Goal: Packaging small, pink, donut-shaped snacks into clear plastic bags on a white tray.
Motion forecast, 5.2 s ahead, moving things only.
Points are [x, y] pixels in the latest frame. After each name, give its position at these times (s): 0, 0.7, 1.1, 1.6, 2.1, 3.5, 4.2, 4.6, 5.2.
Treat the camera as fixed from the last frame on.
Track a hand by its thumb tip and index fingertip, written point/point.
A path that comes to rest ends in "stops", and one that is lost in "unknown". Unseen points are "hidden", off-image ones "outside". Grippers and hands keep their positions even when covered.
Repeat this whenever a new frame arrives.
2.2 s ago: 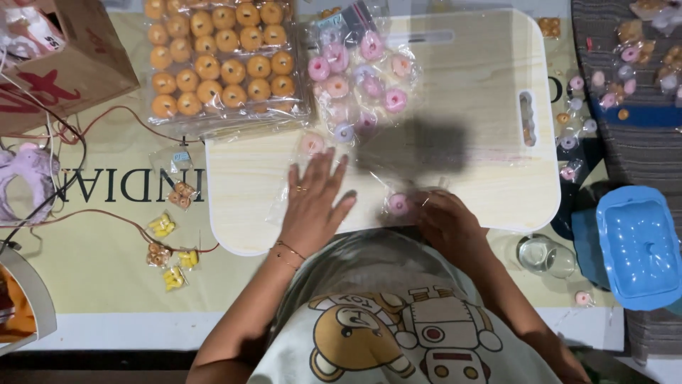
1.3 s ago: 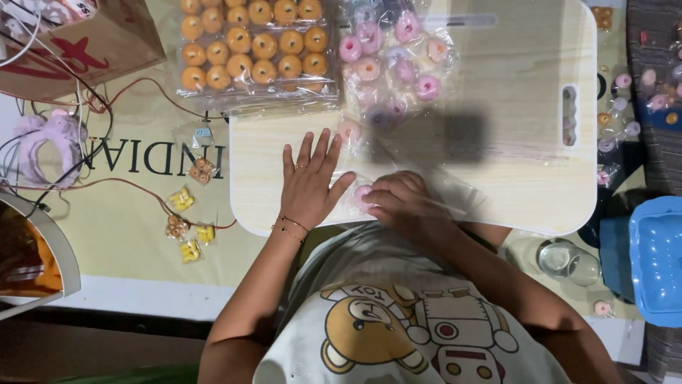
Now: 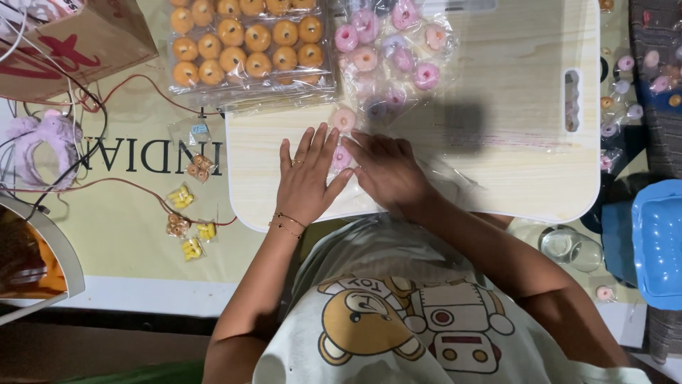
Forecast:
left hand: [350, 173]/[335, 132] [352, 174]/[341, 135] [351, 176]/[339, 133] [347, 173]/[350, 141] [349, 173]/[348, 143] [343, 176]/[346, 147] [348, 182]/[344, 140] [349, 180]/[343, 152] [345, 174]/[340, 139]
right hand: [353, 168]/[341, 137] [367, 167]/[362, 147] [369, 171]/[355, 150] [363, 164]/[355, 139] [360, 170]/[362, 146] [361, 170]/[363, 145] [372, 168]/[359, 144] [358, 168]/[359, 150] [354, 160]/[361, 148]

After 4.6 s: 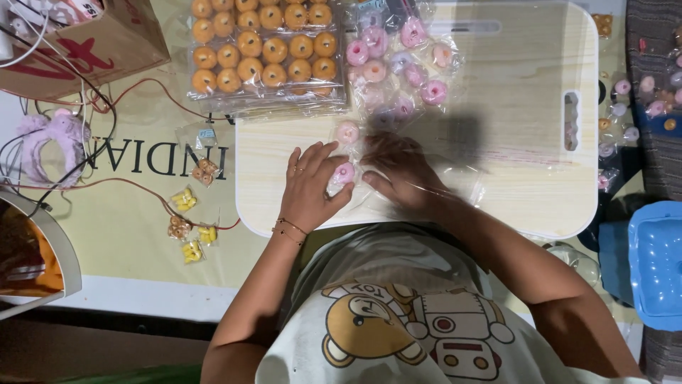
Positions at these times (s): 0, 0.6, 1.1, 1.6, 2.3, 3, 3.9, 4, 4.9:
wrapped pink donut snack: [343, 173] [342, 175] [341, 167] [344, 155] stops
wrapped pink donut snack: [434, 92] [434, 92] [434, 92] [434, 92] [434, 92] [434, 92] [434, 92] [434, 92] [447, 88]
left hand: [352, 187]/[347, 160] [348, 181]/[345, 147] [345, 184]/[337, 141] [342, 179]/[341, 147] [339, 178]/[341, 146] [347, 181]/[351, 151] [350, 182]/[355, 154] stops
right hand: [361, 176]/[362, 159] [357, 168]/[365, 157] [367, 184]/[354, 170] [366, 183]/[363, 147] [376, 173]/[362, 147] [390, 191]/[375, 160] [487, 128]/[486, 116] [468, 113]/[466, 98] [446, 108]/[462, 82]

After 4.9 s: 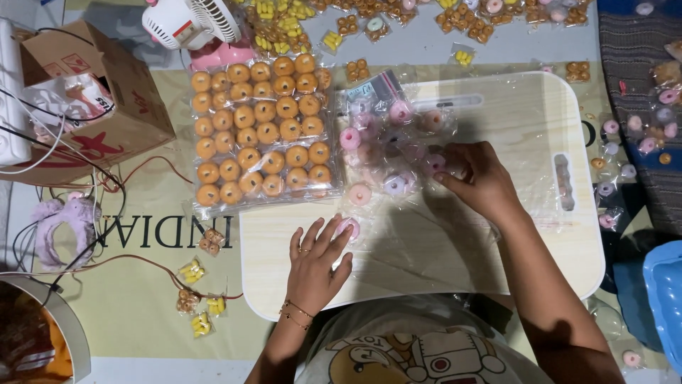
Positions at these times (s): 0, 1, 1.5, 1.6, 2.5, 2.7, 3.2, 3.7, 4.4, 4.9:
wrapped pink donut snack: [436, 163] [512, 201] [521, 242] [516, 246] [474, 288] [455, 286] [403, 278] [350, 272] [332, 279] [329, 261]
large clear plastic bag: [407, 239] [407, 239] [407, 239] [407, 239] [393, 257] [390, 258] [387, 251] [388, 251] [391, 253] [390, 247]
left hand: [350, 255]/[353, 227] [342, 259]/[344, 231] [408, 296]/[409, 265] [428, 305]/[433, 278] [448, 292]/[445, 288] [450, 302]/[448, 292] [331, 259]/[326, 227] [336, 263]/[325, 227] [347, 275]/[327, 228] [351, 278]/[325, 228]
right hand: [437, 178]/[450, 149] [513, 213]/[533, 178] [542, 239]/[567, 223] [535, 244]/[555, 228] [493, 287]/[483, 272] [453, 285]/[448, 265] [401, 284]/[401, 265] [373, 278]/[358, 272] [353, 277]/[341, 268] [340, 262]/[341, 245]

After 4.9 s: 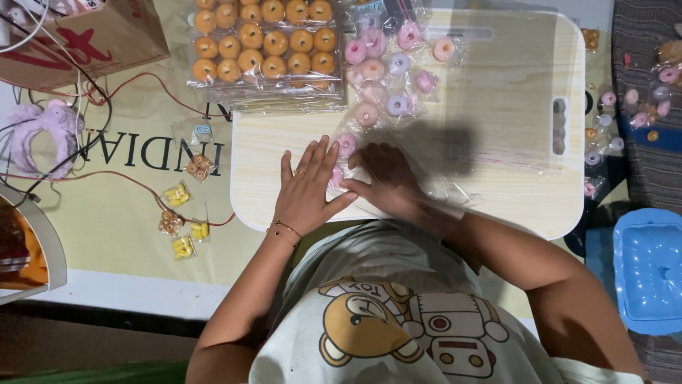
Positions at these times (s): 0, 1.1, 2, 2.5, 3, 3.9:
left hand: [355, 196]/[336, 143] [350, 174]/[350, 139] [347, 172]/[352, 142] [347, 171]/[350, 141] [369, 170]/[366, 133] [376, 178]/[368, 138]
right hand: [345, 183]/[348, 166] [362, 163]/[362, 134] [363, 201]/[350, 189] [368, 217]/[355, 184] [492, 208]/[488, 200] [458, 98]/[452, 95]

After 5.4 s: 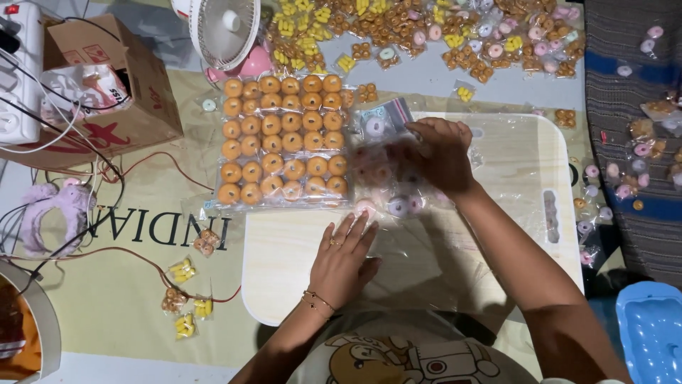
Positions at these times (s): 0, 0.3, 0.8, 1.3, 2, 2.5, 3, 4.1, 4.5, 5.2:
wrapped pink donut snack: [373, 179] [373, 179] [373, 179] [402, 182] [435, 336] [416, 331] [417, 333] [459, 311] [447, 299] [432, 296]
wrapped pink donut snack: [410, 151] [407, 158] [430, 174] [426, 169] [420, 162] stops
large clear plastic bag: [400, 261] [400, 261] [400, 261] [400, 261] [400, 261] [400, 261] [400, 261] [386, 262] stops
left hand: [378, 262]/[375, 224] [379, 260]/[376, 223] [376, 259]/[369, 228] [372, 264]/[371, 247] [419, 306]/[419, 281] [407, 308]/[399, 289] [409, 309]/[400, 300] [408, 295]/[418, 268] [407, 294]/[420, 267] [365, 251]/[362, 219]
right hand: [398, 148]/[406, 131] [399, 158]/[407, 151] [436, 160]/[436, 150] [400, 175]/[411, 161] [422, 302]/[431, 258] [414, 298]/[419, 289] [416, 301]/[424, 296] [472, 298]/[469, 283] [455, 295]/[453, 283] [425, 290]/[424, 277]

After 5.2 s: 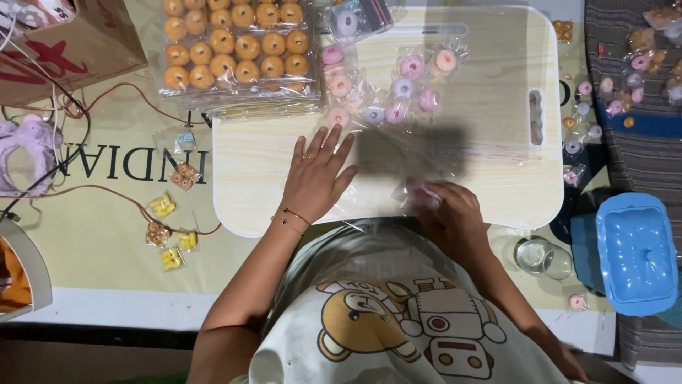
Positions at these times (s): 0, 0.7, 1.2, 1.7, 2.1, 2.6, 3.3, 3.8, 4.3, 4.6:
wrapped pink donut snack: [424, 196] [390, 185] [377, 167] [366, 154] [364, 145] [363, 142] [371, 146] stops
left hand: [355, 169]/[352, 137] [356, 160]/[351, 125] [356, 163]/[351, 126] [356, 161]/[353, 127] [355, 162]/[354, 130] [356, 161]/[358, 138] [355, 172]/[360, 151] [368, 172]/[371, 144] [379, 183]/[375, 145] [378, 183]/[376, 145]
right hand: [417, 206]/[416, 192] [377, 194]/[381, 170] [372, 186]/[373, 168] [372, 183]/[369, 153] [366, 187]/[371, 150] [366, 188]/[369, 154] [382, 205]/[383, 162] [463, 201]/[461, 178] [487, 168]/[507, 142] [487, 169]/[505, 143]

